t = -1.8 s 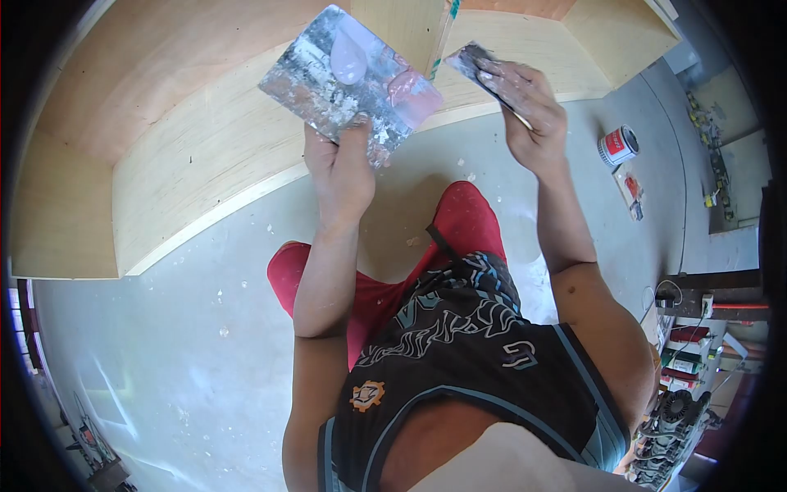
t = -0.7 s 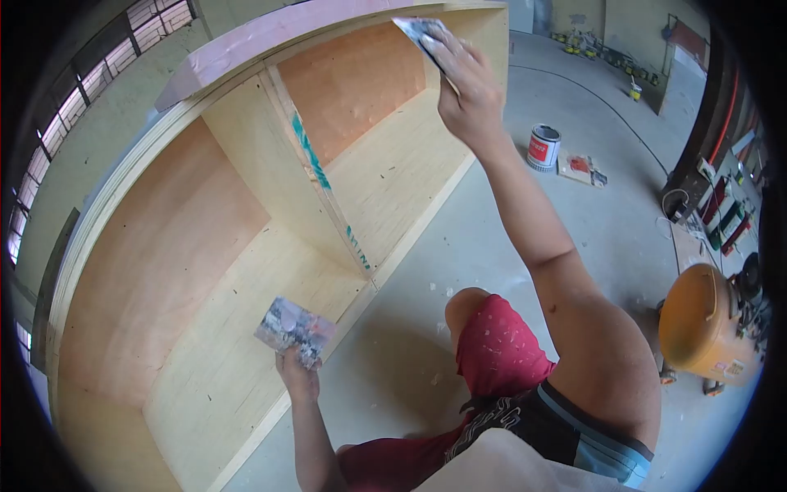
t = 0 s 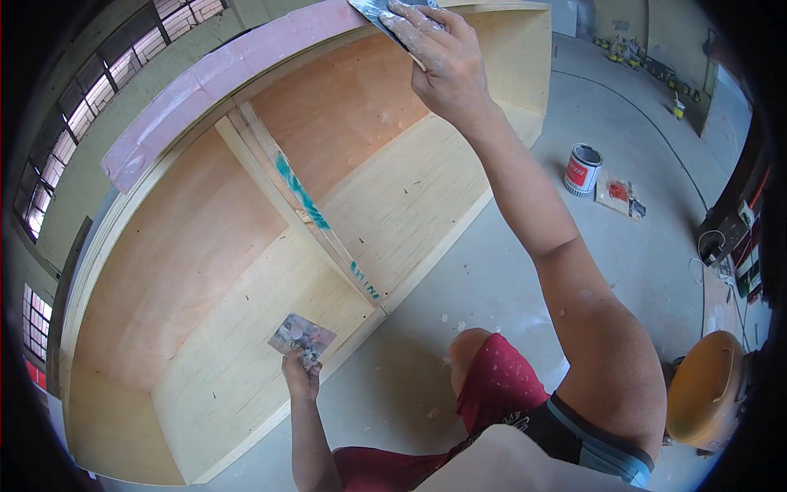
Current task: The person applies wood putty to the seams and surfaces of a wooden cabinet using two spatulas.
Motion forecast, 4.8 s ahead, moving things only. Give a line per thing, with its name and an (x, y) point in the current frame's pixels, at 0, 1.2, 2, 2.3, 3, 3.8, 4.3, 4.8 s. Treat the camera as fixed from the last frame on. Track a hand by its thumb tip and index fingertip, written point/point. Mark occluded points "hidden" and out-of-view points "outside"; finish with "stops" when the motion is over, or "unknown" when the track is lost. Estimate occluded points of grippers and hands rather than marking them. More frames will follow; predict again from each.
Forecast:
wide metal spatula with putty blob: (301, 339) (307, 338) (319, 334) (312, 342) (311, 346) (316, 338) (334, 326) (338, 325)
dark metal spatula with pale handle: (389, 15) (445, 22) (430, 17) (408, 12) (460, 8) (466, 7) (493, 16) (493, 20)
left hand: (301, 352)/(300, 346) (305, 348)/(305, 345) (314, 344)/(316, 340) (309, 351)/(310, 347) (308, 350)/(310, 348) (313, 345)/(316, 343) (330, 333)/(333, 331) (333, 331)/(337, 328)
right hand: (424, 45)/(397, 22) (465, 50)/(447, 29) (453, 48)/(434, 23) (432, 42)/(414, 17) (480, 37)/(463, 12) (480, 31)/(468, 8) (500, 31)/(493, 6) (502, 41)/(492, 17)

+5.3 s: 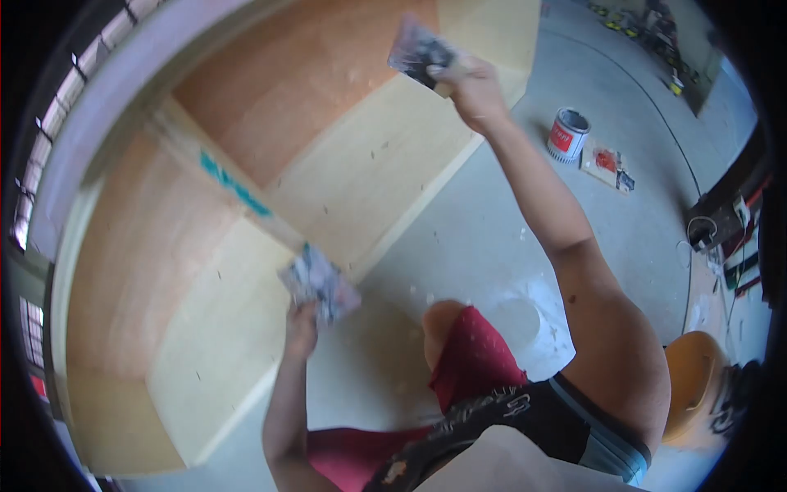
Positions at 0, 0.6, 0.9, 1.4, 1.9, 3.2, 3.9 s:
wide metal spatula with putty blob: (318, 284) (292, 282) (280, 296) (286, 287) (298, 285) (375, 270) (332, 271)
dark metal spatula with pale handle: (424, 57) (388, 264) (372, 262) (332, 241) (329, 264) (494, 265) (438, 280)
left hand: (312, 303)/(310, 286) (296, 308)/(285, 284) (292, 318)/(281, 299) (289, 309)/(284, 287) (303, 306)/(296, 283) (365, 282)/(363, 270) (341, 293)/(332, 272)
right hand: (434, 75)/(421, 52) (417, 265)/(379, 263) (417, 267)/(369, 271) (385, 252)/(336, 256) (362, 275)/(341, 268) (500, 271)/(498, 258) (447, 299)/(429, 294)

